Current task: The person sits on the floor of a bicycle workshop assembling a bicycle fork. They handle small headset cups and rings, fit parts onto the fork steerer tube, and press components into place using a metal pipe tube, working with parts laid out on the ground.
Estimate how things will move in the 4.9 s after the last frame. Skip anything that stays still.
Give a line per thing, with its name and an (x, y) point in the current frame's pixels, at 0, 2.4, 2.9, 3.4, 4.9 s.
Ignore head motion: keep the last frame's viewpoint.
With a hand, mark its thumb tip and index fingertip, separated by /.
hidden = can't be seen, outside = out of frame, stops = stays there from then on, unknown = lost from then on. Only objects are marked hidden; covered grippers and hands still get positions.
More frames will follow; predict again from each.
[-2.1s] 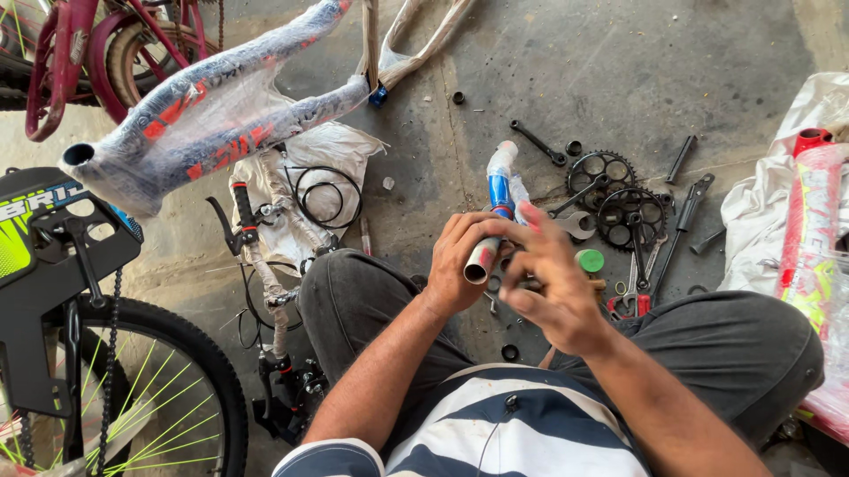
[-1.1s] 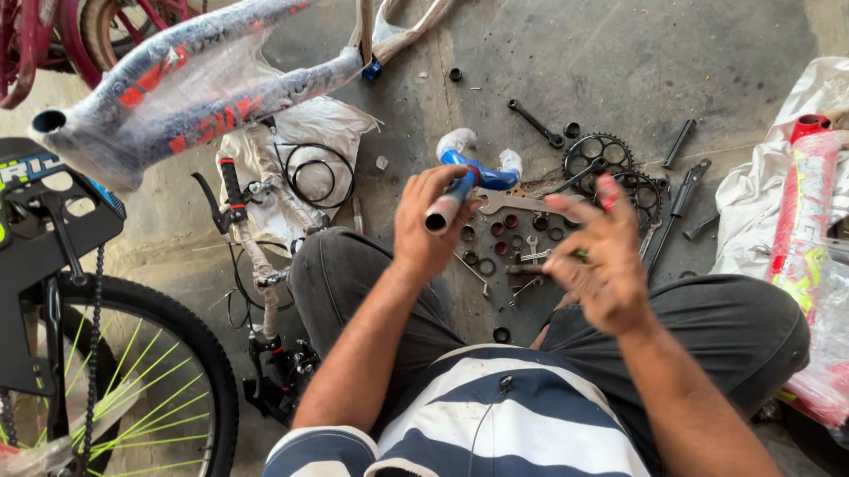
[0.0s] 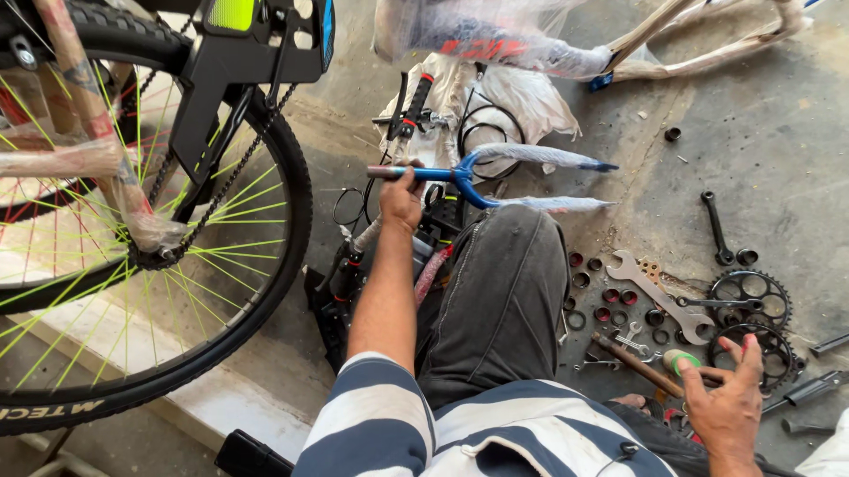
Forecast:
red bicycle fork with wrapped legs: (431, 272) (431, 272) (431, 272) (429, 273) (557, 111)
left hand: (412, 144)/(404, 137) (415, 262)/(414, 262) (385, 455)/(378, 441) (403, 356)/(386, 333) (481, 256)/(442, 198)
right hand: (680, 361)/(755, 332) outside unknown

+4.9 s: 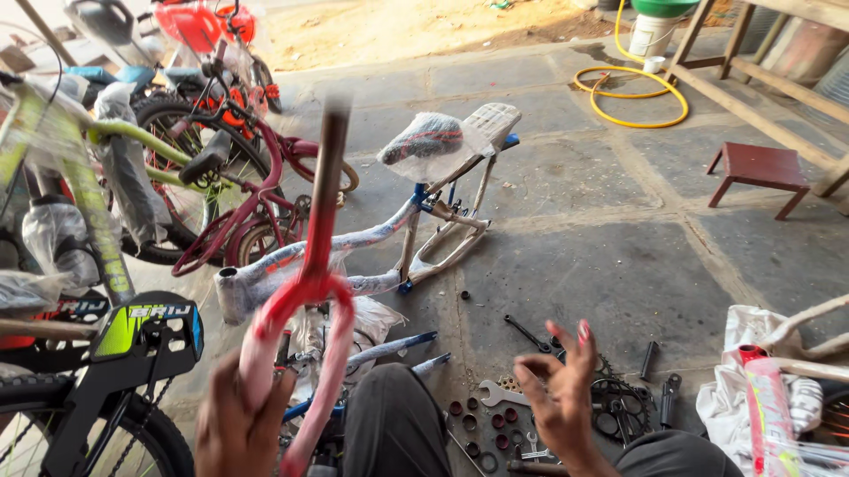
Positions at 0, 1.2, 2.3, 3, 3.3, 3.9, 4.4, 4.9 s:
red bicycle fork with wrapped legs: (310, 291) (446, 374) (437, 385) (431, 367) (439, 356) (440, 369) (432, 361) (456, 357)
left hand: (291, 364)/(253, 339) (350, 246)/(372, 239) (336, 260)/(368, 260) (308, 260)/(339, 254) (317, 258)/(347, 251) (318, 265)/(357, 260) (337, 260)/(365, 257) (423, 281)/(431, 285)
right hand: (523, 374)/(585, 323) (473, 445)/(524, 389) (430, 361)/(472, 304) (456, 375)/(489, 313) (491, 383)/(520, 317) (476, 388)/(506, 324) (476, 375)/(500, 312) (512, 398)/(519, 342)

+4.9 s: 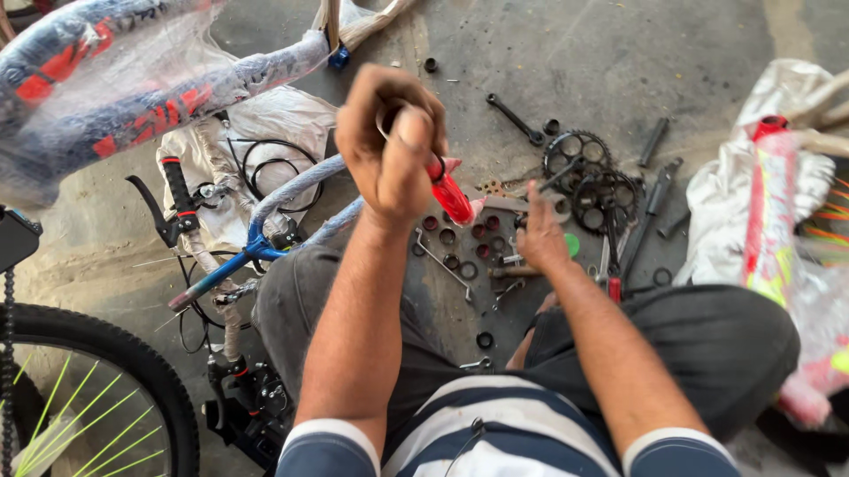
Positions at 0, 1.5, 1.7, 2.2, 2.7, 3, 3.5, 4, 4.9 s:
red bicycle fork with wrapped legs: (448, 192) (411, 103) (405, 112) (417, 138) (426, 149) (427, 149) (424, 153) (438, 131) (454, 115)
large flat steel spanner: (515, 205) (517, 181) (507, 180) (486, 133) (484, 109) (486, 111) (446, 144) (493, 137) (479, 113)
left hand: (411, 111)/(419, 105) (372, 34)/(393, 62) (375, 24)/(396, 37) (394, 10)/(400, 18) (421, 9)/(424, 15) (417, 10)/(420, 15) (422, 9)/(422, 16) outside (430, 5)/(439, 3)
right hand: (511, 218)/(530, 150) (496, 182)/(511, 117) (493, 189)/(511, 108) (515, 182)/(574, 107) (508, 175)/(559, 109) (504, 175)/(551, 107) (496, 180)/(534, 110) (518, 189)/(566, 120) (516, 163)/(558, 98)

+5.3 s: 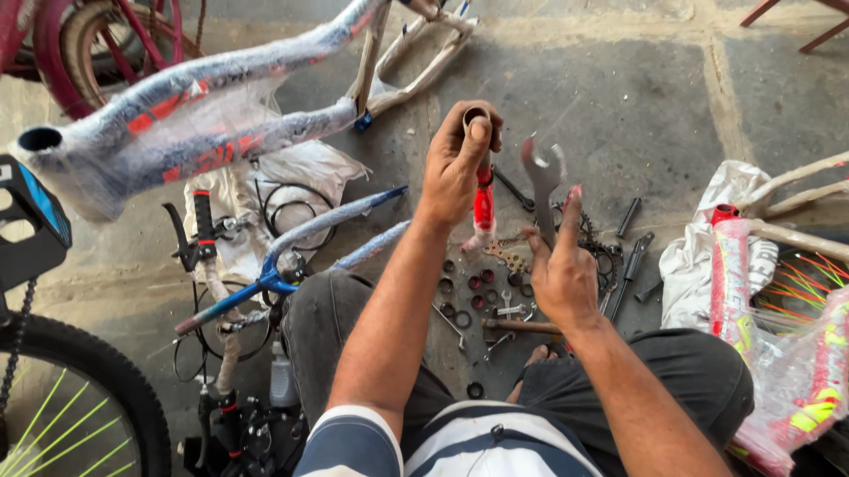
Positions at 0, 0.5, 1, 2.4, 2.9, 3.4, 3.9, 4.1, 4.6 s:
red bicycle fork with wrapped legs: (483, 196) (502, 172) (487, 179) (383, 237) (414, 211) (439, 244) (480, 282) (475, 281) (481, 289)
large flat steel spanner: (544, 209) (533, 184) (568, 210) (478, 290) stops
left hand: (482, 118)/(498, 119) (490, 119)/(498, 106) (469, 114)/(476, 111) (162, 163)/(219, 130) (187, 129)/(260, 109) (288, 126)/(367, 130) (405, 128)/(476, 150) (397, 128)/(470, 150) (418, 135)/(487, 157)
right hand: (534, 238)/(582, 188) (519, 211)/(570, 161) (542, 234)/(602, 191) (544, 301)/(574, 216) (548, 312)/(630, 295) (557, 340)/(564, 262) (558, 315)/(498, 216) (525, 328)/(496, 223) (484, 341)/(507, 241)

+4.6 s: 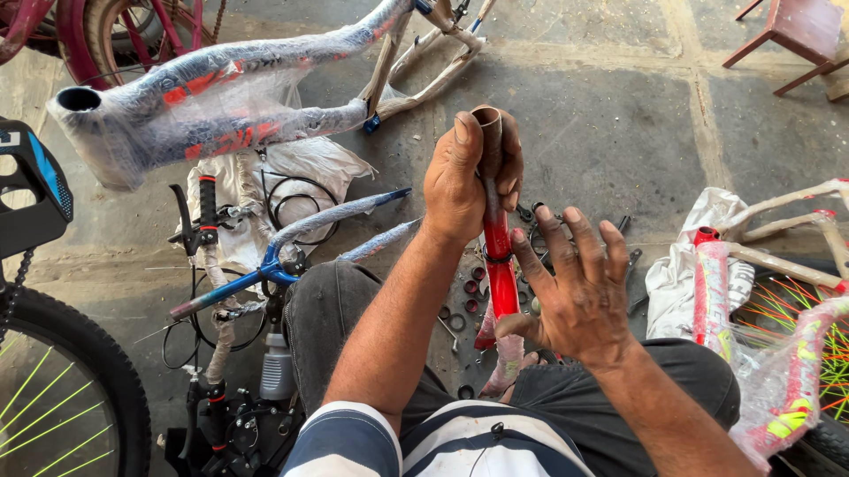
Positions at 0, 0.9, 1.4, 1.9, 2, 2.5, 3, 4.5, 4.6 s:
red bicycle fork with wrapped legs: (500, 272) (496, 250) (512, 247) (514, 255) (512, 253) (508, 252) stops
left hand: (454, 118)/(511, 148) (496, 126)/(511, 130) (512, 134)/(519, 136) (526, 142)/(534, 143) (525, 142)/(532, 143) (523, 138)/(528, 139) (520, 134)/(517, 129) (504, 126)/(501, 128) (505, 124)/(501, 127)
right hand: (495, 328)/(520, 234) (477, 325)/(523, 234) (558, 249)/(525, 227) (511, 284)/(535, 234) (547, 277)/(538, 224) (509, 327)/(556, 231) (519, 312)/(548, 226) (503, 305)/(518, 220) (504, 305)/(515, 226)

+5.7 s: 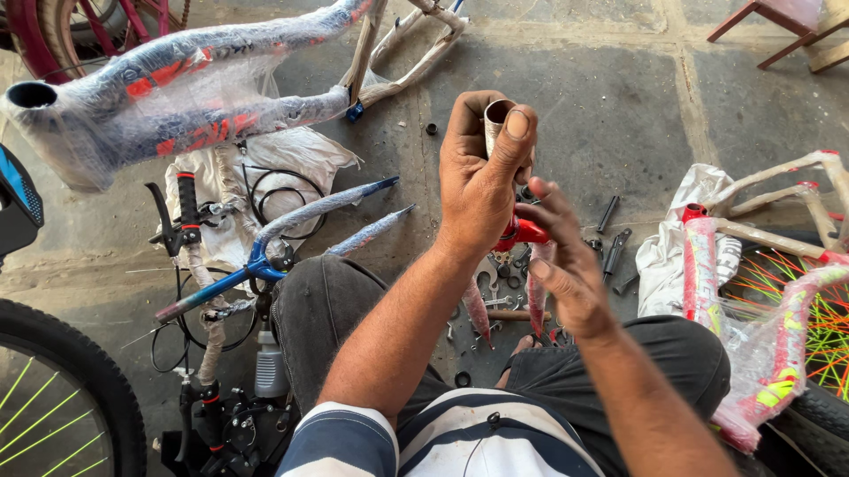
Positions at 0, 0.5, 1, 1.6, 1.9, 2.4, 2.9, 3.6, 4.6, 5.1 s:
red bicycle fork with wrapped legs: (512, 231) (500, 226) (499, 192) (475, 160) (474, 180) (474, 197) (474, 200) (481, 207) (488, 212) (491, 209)
small cream grease jar: hidden hidden (547, 287) (546, 275) (542, 171) (528, 139) (530, 145) (541, 160) (550, 165) (581, 157)
green jar lid: hidden hidden (550, 285) (545, 274) (555, 183) (567, 168) (586, 155) (525, 231) (581, 185) (599, 175)
left hand: (515, 122)/(509, 116) (494, 117)/(502, 111) (495, 137)/(472, 134) (465, 118)/(442, 127) (494, 135)/(489, 124) (508, 162)/(516, 121) (512, 162)/(524, 127) (511, 190)/(531, 138) (511, 198)/(525, 156) (523, 201)/(537, 116)
right hand: (527, 265)/(517, 214) (486, 279)/(516, 211) (554, 235)/(589, 217) (539, 265)/(578, 242) (540, 194)/(596, 157) (538, 190)/(606, 149) (568, 175)/(540, 157) (535, 248)/(519, 182) (551, 218)/(637, 161) (569, 200)/(655, 157)

